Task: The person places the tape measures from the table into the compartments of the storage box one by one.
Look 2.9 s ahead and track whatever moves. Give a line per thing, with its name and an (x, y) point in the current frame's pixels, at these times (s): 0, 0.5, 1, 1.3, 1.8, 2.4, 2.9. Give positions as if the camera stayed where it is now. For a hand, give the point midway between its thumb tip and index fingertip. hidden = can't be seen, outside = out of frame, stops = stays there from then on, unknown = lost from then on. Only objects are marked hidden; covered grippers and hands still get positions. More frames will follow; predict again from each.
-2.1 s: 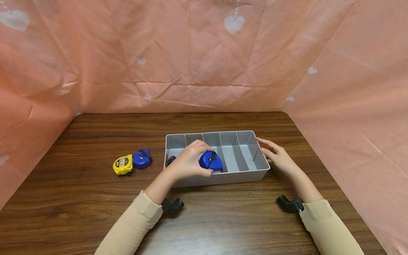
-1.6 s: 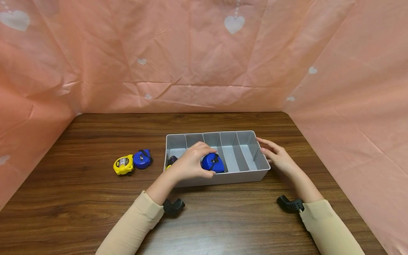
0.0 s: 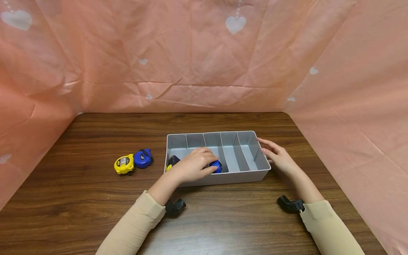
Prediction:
left hand: (222, 164) (222, 165) (221, 165) (221, 164) (218, 158) (210, 152) (203, 149)

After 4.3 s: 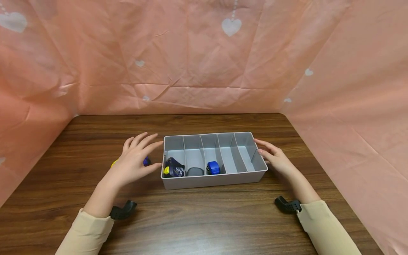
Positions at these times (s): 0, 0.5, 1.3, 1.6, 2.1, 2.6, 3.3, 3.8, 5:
left hand: (166, 154) (154, 158) (144, 159) (140, 160) (134, 161) (131, 164) (129, 166) stops

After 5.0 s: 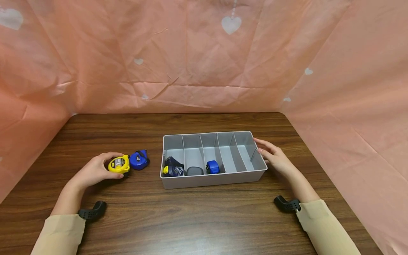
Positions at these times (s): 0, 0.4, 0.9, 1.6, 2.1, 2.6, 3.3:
yellow tape measure: (119, 165) (119, 162) (118, 159) (121, 155) (127, 151) (129, 148) (139, 145)
left hand: (128, 166) (127, 162) (127, 160) (130, 157) (137, 152) (139, 149) (148, 146)

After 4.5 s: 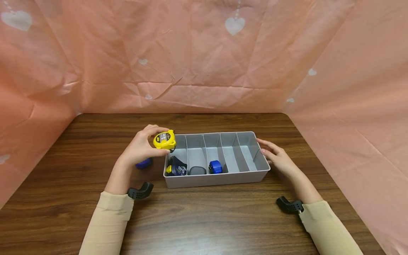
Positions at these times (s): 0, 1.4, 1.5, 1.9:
yellow tape measure: (164, 140) (194, 141) (196, 141) (203, 142)
left hand: (173, 142) (202, 142) (204, 143) (211, 143)

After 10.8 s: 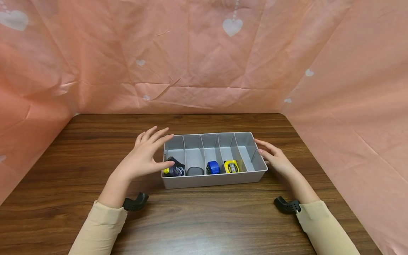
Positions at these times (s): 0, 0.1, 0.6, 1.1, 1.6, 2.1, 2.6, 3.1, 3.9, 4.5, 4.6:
left hand: (178, 150) (176, 149) (165, 148) (157, 150) (153, 152) (150, 154) (149, 157) stops

